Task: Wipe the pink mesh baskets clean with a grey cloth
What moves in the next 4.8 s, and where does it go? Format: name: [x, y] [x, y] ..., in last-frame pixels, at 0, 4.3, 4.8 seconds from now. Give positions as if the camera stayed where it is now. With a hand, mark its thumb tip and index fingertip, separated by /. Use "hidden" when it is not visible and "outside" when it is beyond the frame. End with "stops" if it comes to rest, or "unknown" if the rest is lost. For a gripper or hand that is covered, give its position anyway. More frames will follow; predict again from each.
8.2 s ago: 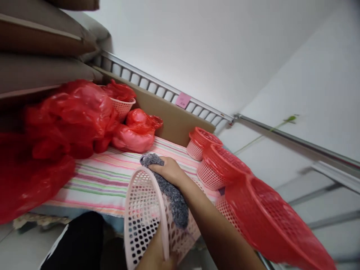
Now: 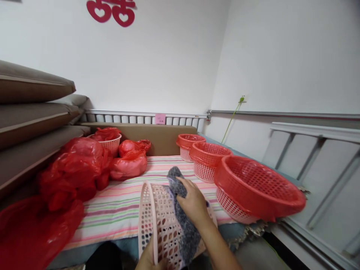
grey cloth: [184, 216] [198, 233] [200, 235]
right hand: [181, 198]/[176, 182] [191, 203]/[187, 196] [203, 241]/[190, 216]

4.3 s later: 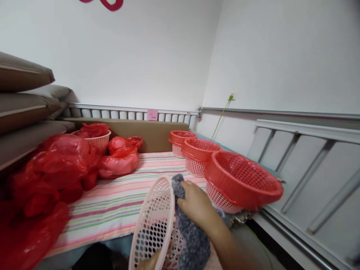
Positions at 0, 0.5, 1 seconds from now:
grey cloth: [190, 229] [192, 230] [174, 228]
right hand: [183, 199]/[179, 192] [195, 237]/[182, 212] [178, 255]/[165, 230]

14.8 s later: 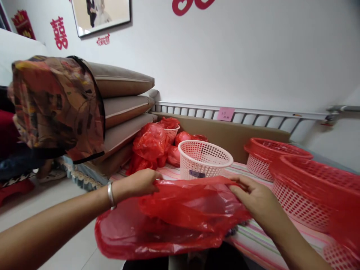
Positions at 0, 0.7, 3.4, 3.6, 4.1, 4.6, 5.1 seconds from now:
red plastic bag: [172, 216] [195, 210] [200, 150] [200, 152] [190, 160] [186, 158] [189, 156]
left hand: [159, 187]/[164, 179] [176, 162]/[173, 166] [183, 134]/[183, 137] [186, 138]/[186, 141] [176, 144]/[174, 145] unknown
right hand: [228, 181]/[223, 175] [248, 227]/[230, 213] [229, 148]/[228, 148] [226, 151]/[223, 151] [223, 157]/[219, 156] [205, 144]/[202, 143] [202, 140]/[202, 143]

